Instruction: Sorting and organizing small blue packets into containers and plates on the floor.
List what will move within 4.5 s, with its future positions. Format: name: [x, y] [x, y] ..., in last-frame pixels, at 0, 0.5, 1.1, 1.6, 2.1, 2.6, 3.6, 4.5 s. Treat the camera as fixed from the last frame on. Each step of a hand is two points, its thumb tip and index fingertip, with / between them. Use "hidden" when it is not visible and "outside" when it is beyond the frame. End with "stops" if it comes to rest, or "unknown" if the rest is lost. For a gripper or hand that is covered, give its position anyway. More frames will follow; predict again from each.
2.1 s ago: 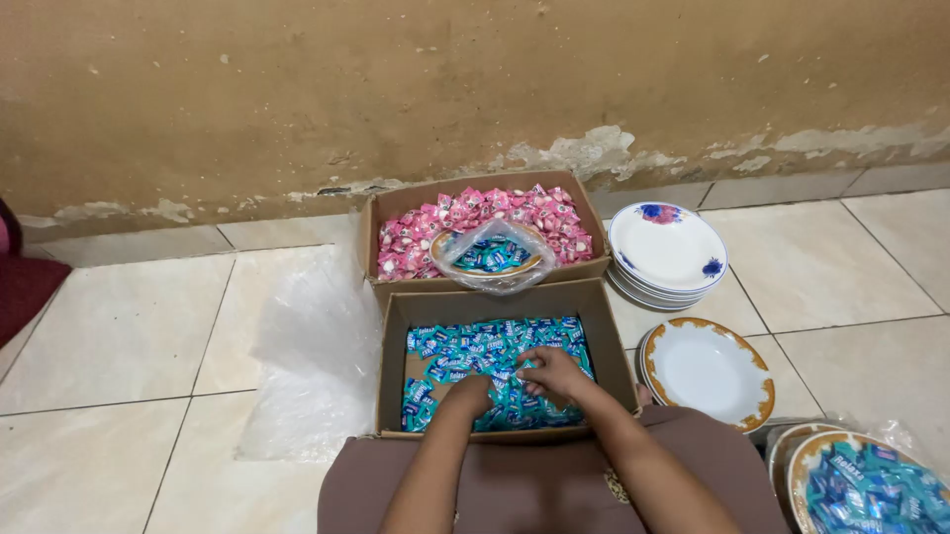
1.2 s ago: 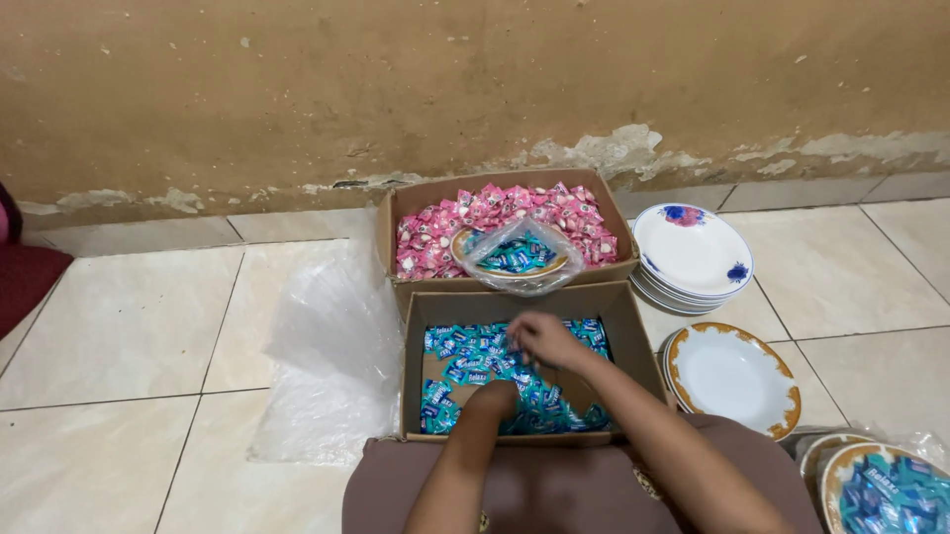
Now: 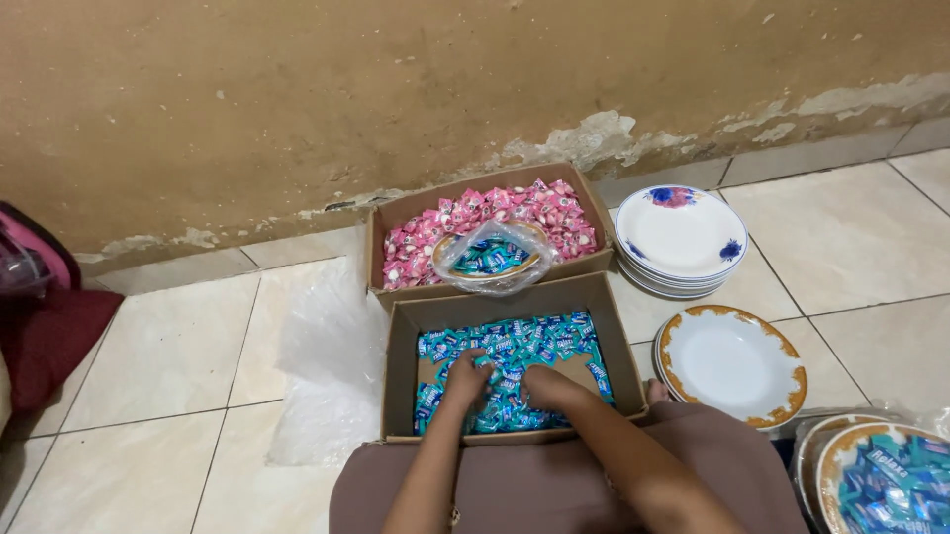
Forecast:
left hand: [494, 366]/[488, 353] [482, 253]/[478, 250] [497, 426]/[500, 403] [494, 397]/[491, 384] [495, 396]/[495, 381] [496, 398]/[498, 386] [488, 381]/[488, 367] [503, 262]/[473, 234]
right hand: [533, 398]/[525, 403] [529, 400]/[520, 403] [532, 400]/[522, 399] [522, 378]/[510, 375] [510, 327]/[508, 310] [478, 265]/[486, 232] [533, 372]/[513, 355] [527, 356]/[508, 343]

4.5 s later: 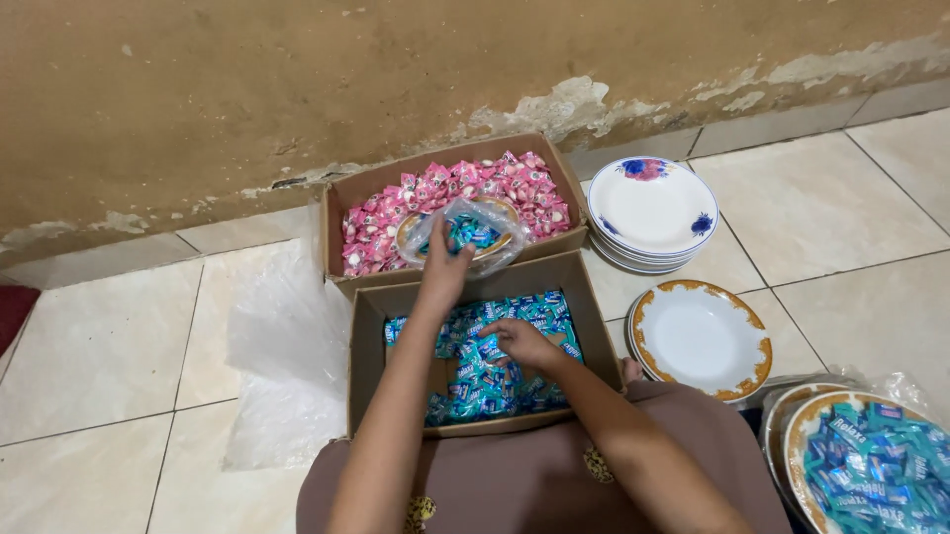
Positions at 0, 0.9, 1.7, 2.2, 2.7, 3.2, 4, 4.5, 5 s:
small blue packets: hidden [501, 344] [483, 279] hidden hidden hidden hidden hidden hidden
left hand: [475, 248]/[440, 217] [472, 380]/[475, 376] [461, 377]/[475, 375] [457, 380]/[474, 378] [458, 383]/[470, 383] [476, 390]/[480, 374] [465, 312]/[473, 297] [468, 399]/[473, 400] [465, 389]/[468, 391]
right hand: [502, 343]/[481, 330] [510, 344]/[489, 337] [485, 282]/[488, 263] [485, 303]/[480, 306] [509, 399]/[509, 399] [528, 411]/[521, 402] [520, 400]/[519, 401] [524, 390]/[517, 394] [498, 363]/[498, 353]

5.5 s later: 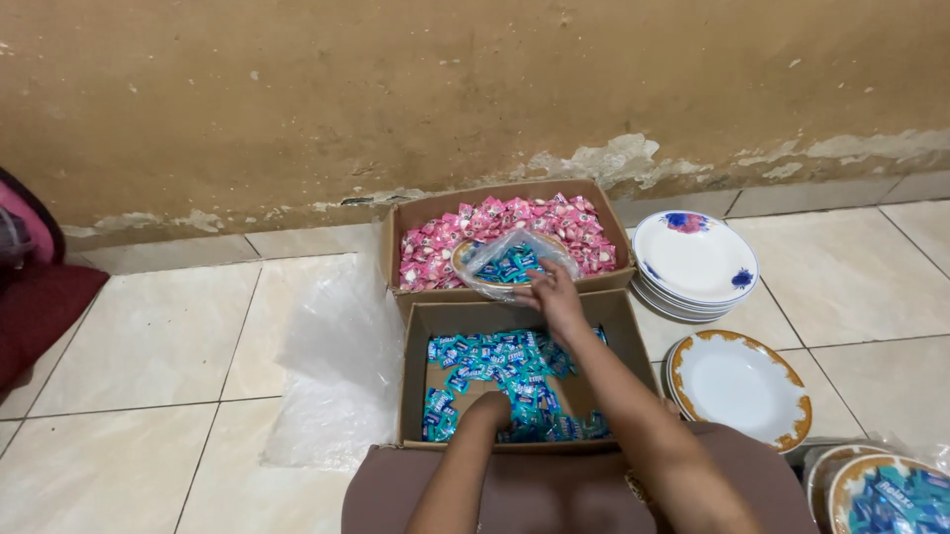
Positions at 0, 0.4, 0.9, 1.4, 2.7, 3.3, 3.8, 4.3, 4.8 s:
left hand: [504, 418]/[500, 416] [504, 425]/[498, 417] [511, 417]/[500, 409] [528, 388]/[522, 390] [503, 430]/[497, 420] [516, 404]/[509, 404] [509, 397]/[504, 400] [508, 410]/[499, 408] [512, 411]/[502, 412]
right hand: [536, 280]/[544, 260] [563, 429]/[558, 419] [557, 430]/[553, 424] [563, 430]/[561, 426] [569, 436]/[569, 428] [568, 453]/[564, 446] [558, 429]/[558, 428] [548, 352]/[544, 354] [519, 297]/[514, 302]

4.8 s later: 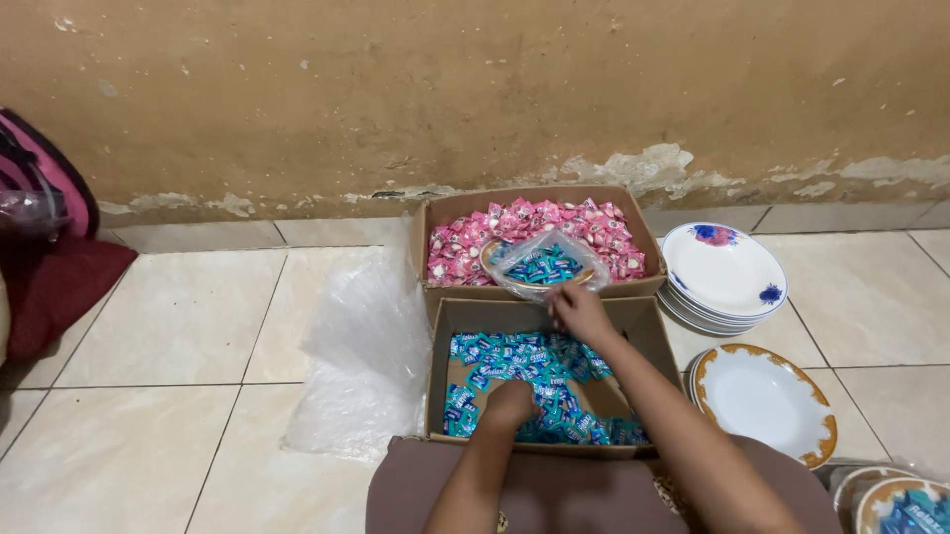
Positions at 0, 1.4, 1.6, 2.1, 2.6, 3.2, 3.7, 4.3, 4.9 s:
clear plastic bag: [548, 267] [548, 267] [548, 267] [548, 267] [545, 269] [551, 299] [551, 302] [569, 322] [570, 325]
small blue packets: hidden [572, 386] [563, 323] hidden hidden hidden hidden hidden hidden
left hand: [538, 411]/[527, 411] [537, 394]/[532, 387] [534, 394]/[531, 388] [530, 401]/[529, 395] [509, 276]/[481, 254] [501, 342]/[492, 314] [502, 343]/[498, 345] [527, 398]/[521, 411] [522, 393]/[518, 409]
right hand: [553, 298]/[546, 302] [575, 399]/[571, 392] [574, 323]/[570, 323] [601, 354]/[595, 348] [593, 273]/[611, 255] [636, 337]/[633, 322] [623, 316]/[617, 304] [655, 350]/[657, 344] [657, 343]/[666, 354]

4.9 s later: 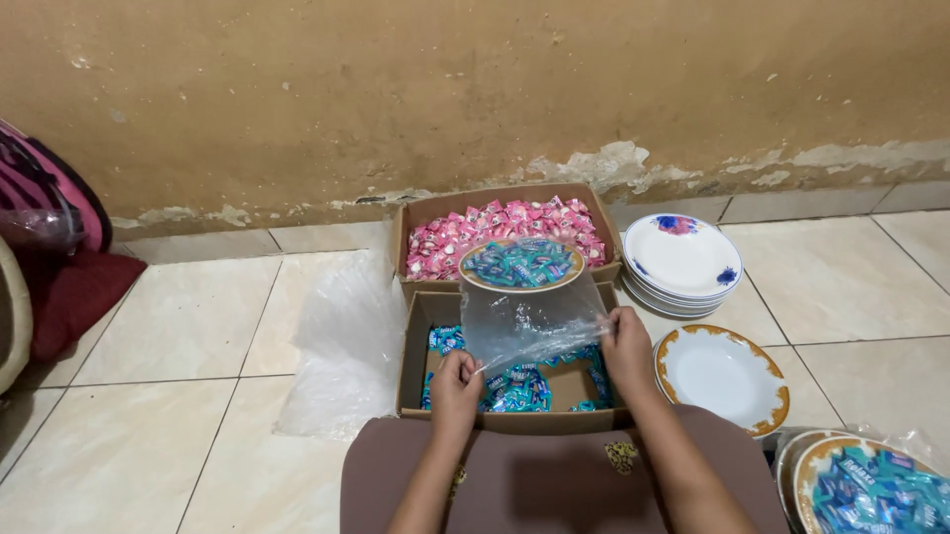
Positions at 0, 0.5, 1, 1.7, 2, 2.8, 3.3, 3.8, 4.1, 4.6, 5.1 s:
gold-rimmed plate of blue packets: [521, 264] [521, 264] [521, 264] [523, 259] [522, 256] [526, 265] [556, 278] [816, 366] outside [903, 445] [903, 445]
clear plastic bag: [528, 307] [530, 308] [535, 314] [545, 288] [544, 281] [524, 257] [557, 267] [840, 360] outside [907, 434] [907, 434]
left hand: [478, 364]/[472, 377] [466, 370]/[461, 384] [484, 358]/[485, 330] [489, 281]/[499, 279] [479, 274]/[489, 272] [491, 306]/[475, 296] [496, 299]/[517, 299] [712, 346]/[646, 332] [828, 437]/[804, 390] [698, 359]/[670, 332] [685, 370]/[663, 367]
right hand: [601, 317]/[610, 327] [608, 336]/[626, 349] [619, 355]/[617, 345] [611, 374]/[604, 377] [612, 377]/[603, 382] [571, 270]/[551, 272] [604, 289]/[593, 290] [844, 400]/[833, 389] outside [882, 411]/[908, 392] [765, 357]/[769, 362]

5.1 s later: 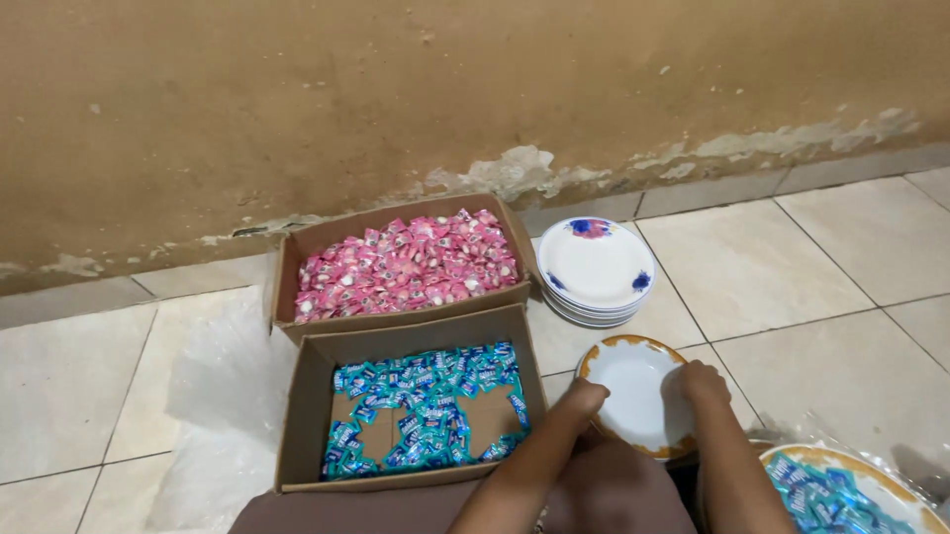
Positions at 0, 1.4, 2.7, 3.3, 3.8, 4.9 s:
empty gold-rimmed white plate: [638, 395] [418, 411] [431, 411] [411, 427] [411, 427] [443, 401]
clear plastic bag: hidden hidden [213, 383] [307, 330] [412, 306] [392, 337]
left hand: [611, 394]/[591, 388] [382, 400]/[363, 404] [246, 407]/[246, 392] [409, 453]/[366, 420] [387, 393]/[347, 363] [313, 382]/[316, 374]
right hand: [688, 372]/[693, 374] [449, 387]/[463, 383] [465, 410]/[465, 394] [460, 345]/[406, 367] [462, 352]/[466, 318] [485, 352]/[492, 344]

